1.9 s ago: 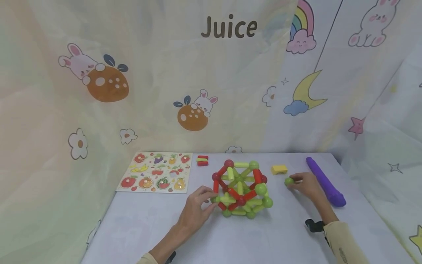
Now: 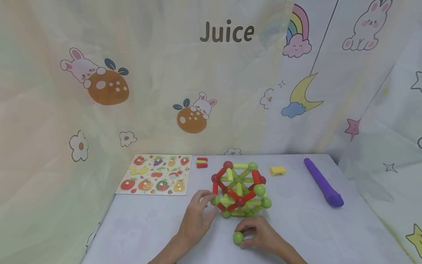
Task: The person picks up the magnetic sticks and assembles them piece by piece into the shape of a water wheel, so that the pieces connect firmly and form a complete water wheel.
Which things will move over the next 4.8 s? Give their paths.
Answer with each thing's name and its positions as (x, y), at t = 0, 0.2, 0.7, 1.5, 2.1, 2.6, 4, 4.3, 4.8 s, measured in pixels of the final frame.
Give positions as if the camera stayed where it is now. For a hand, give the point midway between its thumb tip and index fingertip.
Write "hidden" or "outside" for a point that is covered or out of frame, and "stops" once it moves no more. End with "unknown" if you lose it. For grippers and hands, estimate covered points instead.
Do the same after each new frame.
green magnetic ball: (238, 238) (238, 237) (239, 237) (242, 237) (242, 237) (244, 239) (230, 188) stops
left hand: (219, 207) (227, 220) (231, 226) (220, 207) (231, 221) (250, 244) (234, 190) (234, 187) (236, 186)
right hand: (239, 241) (239, 240) (240, 240) (267, 220) (268, 205) stops

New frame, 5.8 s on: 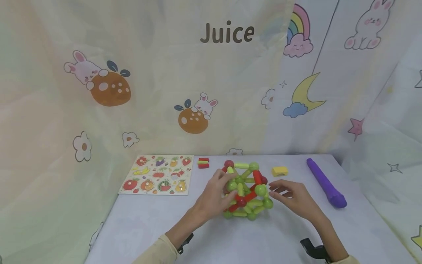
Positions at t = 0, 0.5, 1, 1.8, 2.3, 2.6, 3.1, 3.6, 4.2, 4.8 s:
red magnetic stick: (204, 166) (204, 166) (204, 166) (204, 166) (204, 166) (204, 166) (203, 166) (203, 168) (215, 191) (220, 197)
left hand: (240, 185) (237, 187) (233, 188) (236, 181) (232, 181) (210, 172) (199, 168) (202, 171) (215, 194) (222, 198)
right hand: (272, 191) (272, 194) (270, 198) (269, 204) stops

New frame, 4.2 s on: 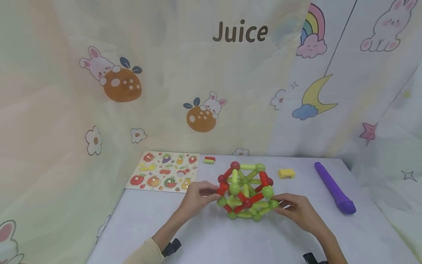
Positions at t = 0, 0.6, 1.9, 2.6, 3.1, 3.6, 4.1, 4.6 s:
yellow-green magnetic stick: (209, 161) (209, 161) (209, 161) (211, 163) (221, 168) (257, 186) (254, 189) (254, 189)
left hand: (222, 193) (228, 197) (207, 163) (207, 165) (218, 171) (252, 187) (250, 189) (251, 190)

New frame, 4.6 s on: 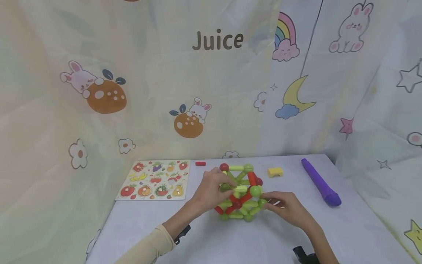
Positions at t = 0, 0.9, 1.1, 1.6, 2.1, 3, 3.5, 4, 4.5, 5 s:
red magnetic stick: (200, 164) (200, 164) (200, 164) (200, 164) (200, 164) (201, 166) (196, 202) (230, 235) stops
left hand: (237, 190) (238, 190) (238, 190) (236, 188) (199, 164) (199, 170) (195, 206) (228, 239) (220, 218) (214, 202)
right hand: (264, 203) (260, 201) (261, 200) (260, 199) (265, 204) (264, 206) (263, 205) (264, 205) (260, 232) (237, 240)

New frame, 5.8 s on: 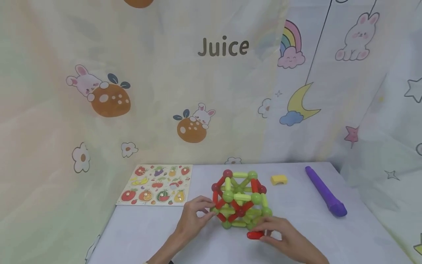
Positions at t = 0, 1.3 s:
red magnetic stick: (256, 235) (264, 205)
right hand: (256, 235) (267, 207)

